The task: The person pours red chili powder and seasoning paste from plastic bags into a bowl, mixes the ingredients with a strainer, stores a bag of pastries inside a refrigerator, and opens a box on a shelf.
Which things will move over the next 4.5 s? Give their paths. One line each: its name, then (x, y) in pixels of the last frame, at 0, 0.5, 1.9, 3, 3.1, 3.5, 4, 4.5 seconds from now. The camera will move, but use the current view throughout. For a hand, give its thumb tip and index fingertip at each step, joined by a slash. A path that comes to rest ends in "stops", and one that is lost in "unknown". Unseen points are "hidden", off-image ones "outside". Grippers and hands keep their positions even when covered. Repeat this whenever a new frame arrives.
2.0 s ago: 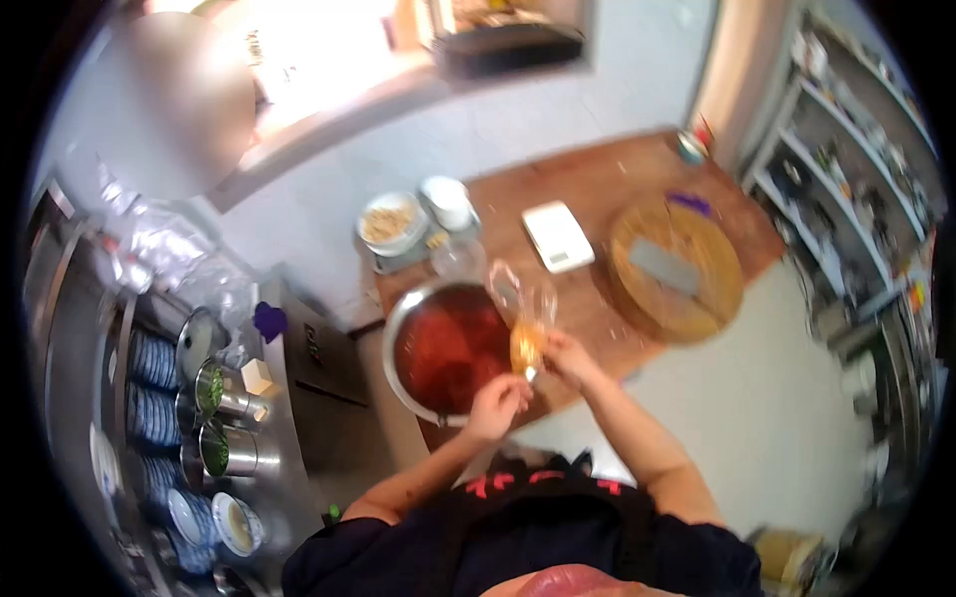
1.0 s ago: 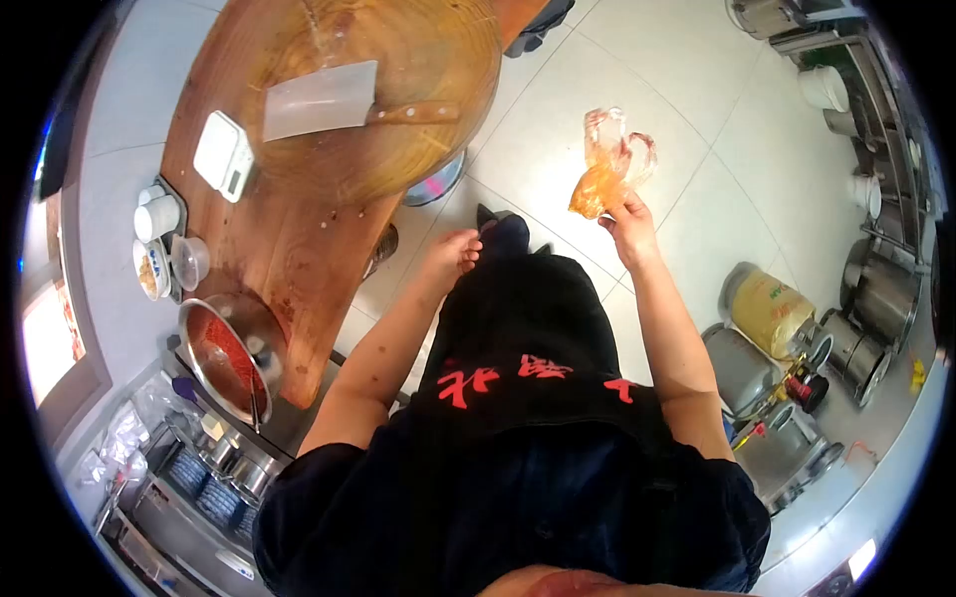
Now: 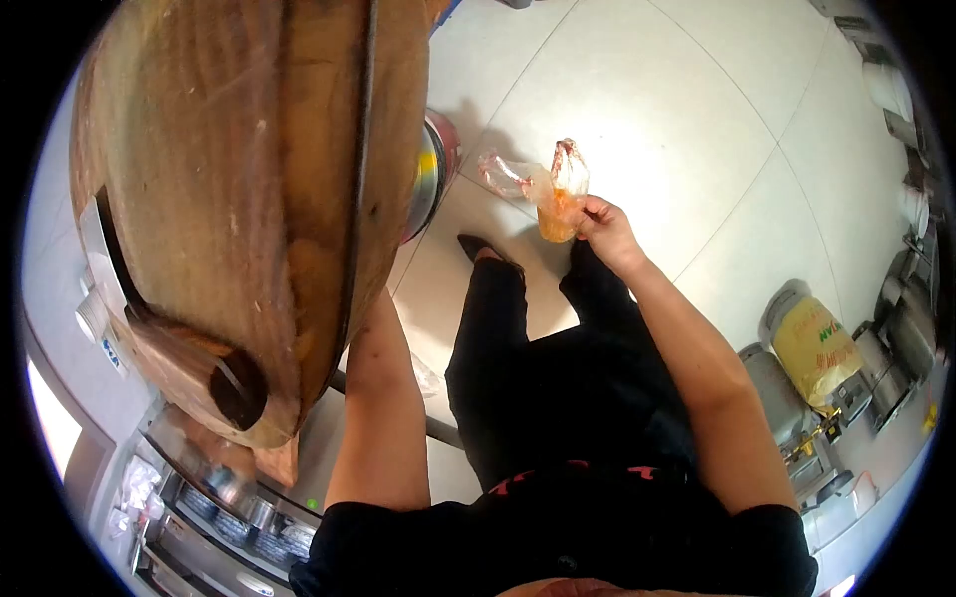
orange-stained plastic bag: (554, 197) (405, 237) hidden hidden hidden hidden hidden hidden
clear empty plastic bag: (424, 378) (424, 378) hidden (377, 520) (379, 562) outside (280, 584) (207, 486)
left hand: (359, 240)/(364, 247) (317, 257)/(324, 257) (425, 474)/(423, 466) (394, 528)/(399, 526) (386, 559)/(396, 560) outside outside (297, 585)/(294, 585)
right hand: (571, 214)/(561, 209) (405, 237)/(411, 238) (328, 530)/(318, 529) (331, 504)/(315, 496) (353, 530)/(333, 524) outside (256, 569)/(260, 567) (188, 481)/(182, 471)

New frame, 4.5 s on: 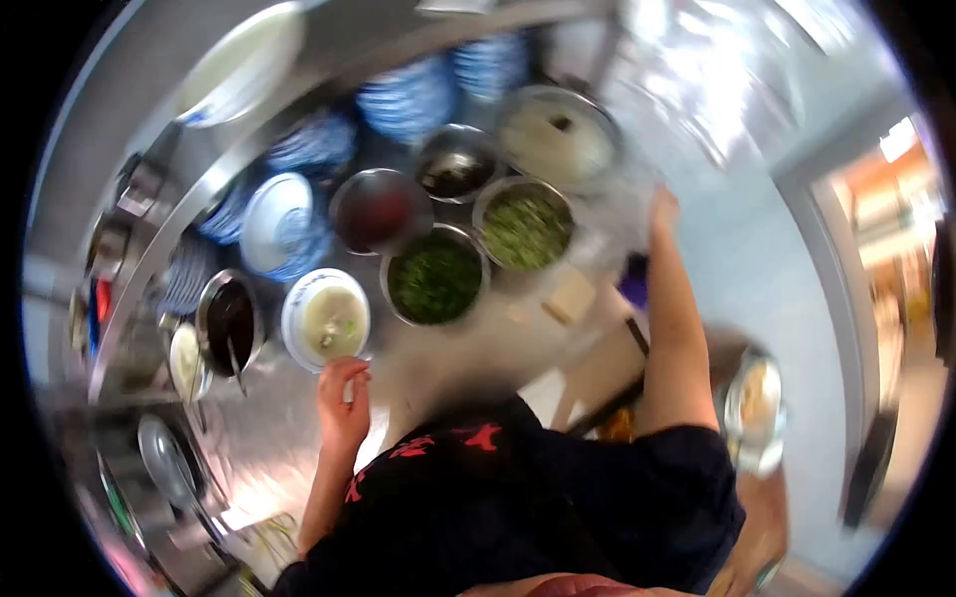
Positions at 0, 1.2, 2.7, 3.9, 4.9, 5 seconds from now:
clear empty plastic bag: (620, 216) (548, 266) hidden hidden hidden hidden
small steel seasoning pot: (109, 246) (107, 245) (617, 560) (655, 530) (652, 546) (652, 543)
small metal spoon: hidden hidden outside (648, 558) (663, 583) (663, 590)
left hand: (363, 376)/(367, 370) (83, 278)/(87, 280) (590, 587)/(594, 586) (644, 547)/(648, 546) stops
right hand: (657, 193)/(668, 190) (584, 228)/(574, 196) outside (646, 570)/(648, 561) outside/(653, 594) outside/(662, 596)

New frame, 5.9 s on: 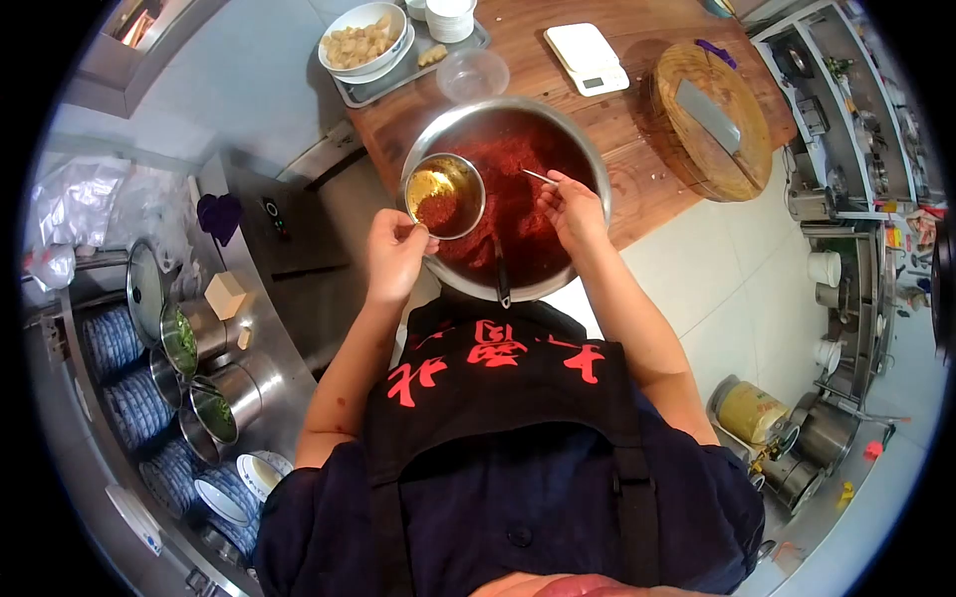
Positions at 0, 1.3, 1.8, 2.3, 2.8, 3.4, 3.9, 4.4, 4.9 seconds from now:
small steel seasoning pot: (445, 196) (438, 202) (469, 194) (422, 198) (432, 203) (462, 197) (416, 205) (443, 204) (457, 198)
small metal spoon: (533, 175) (532, 185) (505, 190) (532, 197) (532, 193) (520, 173) (514, 185) (535, 175) (542, 175)
left hand: (421, 225)/(414, 222) (415, 233)/(407, 231) (446, 218)/(440, 214) (399, 231)/(393, 228) (409, 234)/(401, 231) (439, 222)/(434, 218) (394, 240)/(388, 237) (419, 238)/(415, 234) (434, 227)/(425, 222)
right hand: (562, 180)/(551, 174) (556, 191)/(545, 184) (543, 207)/(529, 195) (549, 198)/(538, 194) (557, 197)/(546, 191) (554, 199)/(540, 184) (532, 188)/(520, 185) (563, 180)/(551, 175) (575, 198)/(564, 178)

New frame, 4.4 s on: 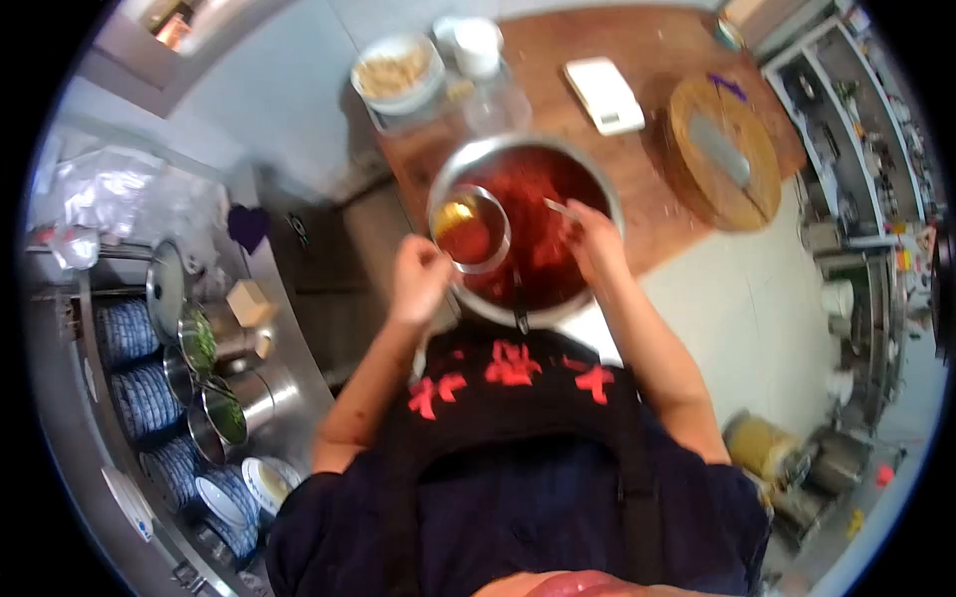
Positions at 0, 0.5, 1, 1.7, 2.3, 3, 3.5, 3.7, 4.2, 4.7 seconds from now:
small steel seasoning pot: (469, 228) (482, 224) (439, 219) (450, 221) (485, 225) (438, 226) (462, 237) (469, 236) (483, 237) (428, 238)
small metal spoon: (554, 206) (561, 204) (545, 222) (542, 221) (546, 209) (548, 204) (541, 218) (551, 213) (533, 213) (529, 215)
left hand: (445, 260)/(441, 255) (459, 250)/(451, 245) (415, 252)/(409, 247) (427, 252)/(421, 249) (461, 247)/(455, 243) (414, 257)/(410, 254) (437, 267)/(431, 263) (446, 262)/(440, 259) (460, 261)/(455, 257) (406, 272)/(402, 269)
right hand: (579, 210)/(569, 206) (590, 226)/(580, 208) (562, 230)/(550, 224) (567, 223)/(556, 219) (577, 236)/(564, 220) (574, 218)/(562, 211) (565, 220)/(555, 216) (577, 218)/(565, 213) (568, 233)/(554, 223) (549, 214)/(538, 212)

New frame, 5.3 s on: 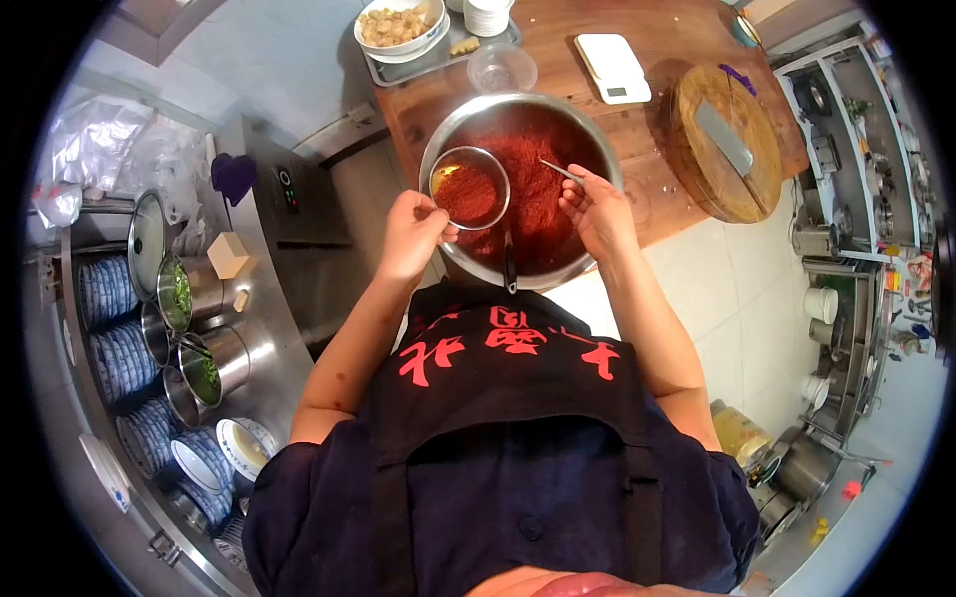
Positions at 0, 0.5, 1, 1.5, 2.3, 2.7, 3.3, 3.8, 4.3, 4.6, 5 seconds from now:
small steel seasoning pot: (469, 188) (441, 193) (428, 194) (447, 196) (455, 188) (421, 189) (479, 187) (489, 184) (441, 190) (435, 191) (472, 187)
small metal spoon: (554, 167) (528, 199) (540, 162) (531, 176) (557, 174) (525, 189) (547, 172) (498, 195) (530, 157) (525, 173) (549, 162)
left hand: (444, 211)/(437, 208) (412, 221)/(408, 218) (400, 225)/(394, 222) (418, 226)/(413, 221) (425, 215)/(422, 211) (392, 221)/(387, 218) (452, 208)/(447, 203) (463, 207)/(458, 204) (413, 222)/(409, 219) (409, 224)/(404, 220) (447, 211)/(442, 208)
right hand: (588, 176)/(571, 169) (554, 204)/(542, 194) (564, 173)/(553, 167) (555, 183)/(545, 176) (578, 181)/(566, 176) (549, 192)/(537, 187) (582, 181)/(565, 172) (524, 217)/(517, 204) (550, 162)/(539, 160) (547, 175)/(536, 171) (582, 169)/(567, 164)

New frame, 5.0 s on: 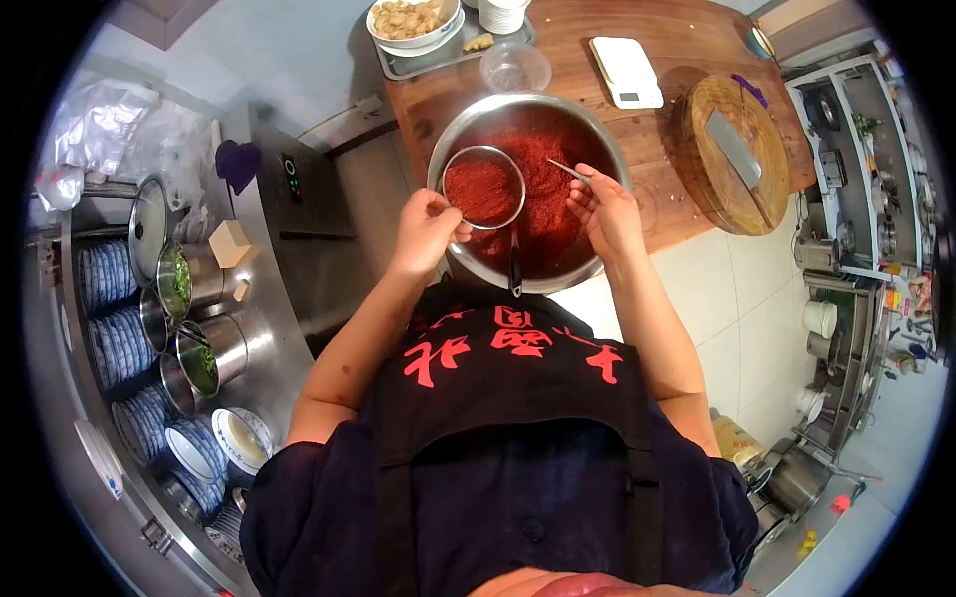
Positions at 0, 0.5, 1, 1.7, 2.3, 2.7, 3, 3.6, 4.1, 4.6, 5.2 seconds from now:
small steel seasoning pot: (482, 188) (461, 192) (445, 195) (486, 183) (436, 181) (456, 177) (460, 183) (426, 196) (482, 181) (487, 197) (493, 198)
small metal spoon: (562, 166) (561, 170) (542, 185) (540, 174) (529, 195) (558, 172) (551, 153) (534, 178) (524, 195) (484, 214) (501, 224)
left hand: (456, 211)/(451, 208) (431, 219)/(427, 216) (418, 224)/(413, 220) (457, 205)/(451, 200) (408, 211)/(404, 207) (430, 205)/(424, 201) (431, 210)/(425, 206) (400, 229)/(394, 225) (452, 204)/(447, 201) (450, 218)/(445, 212) (465, 228)/(457, 223)
right hand: (595, 175)/(579, 169) (580, 175)/(569, 171) (566, 190)/(556, 185) (572, 198)/(561, 186) (555, 195)/(543, 192) (592, 181)/(574, 173) (581, 173)/(567, 161) (561, 181)/(548, 176) (568, 214)/(554, 204) (519, 242)/(507, 226) (541, 247)/(529, 237)

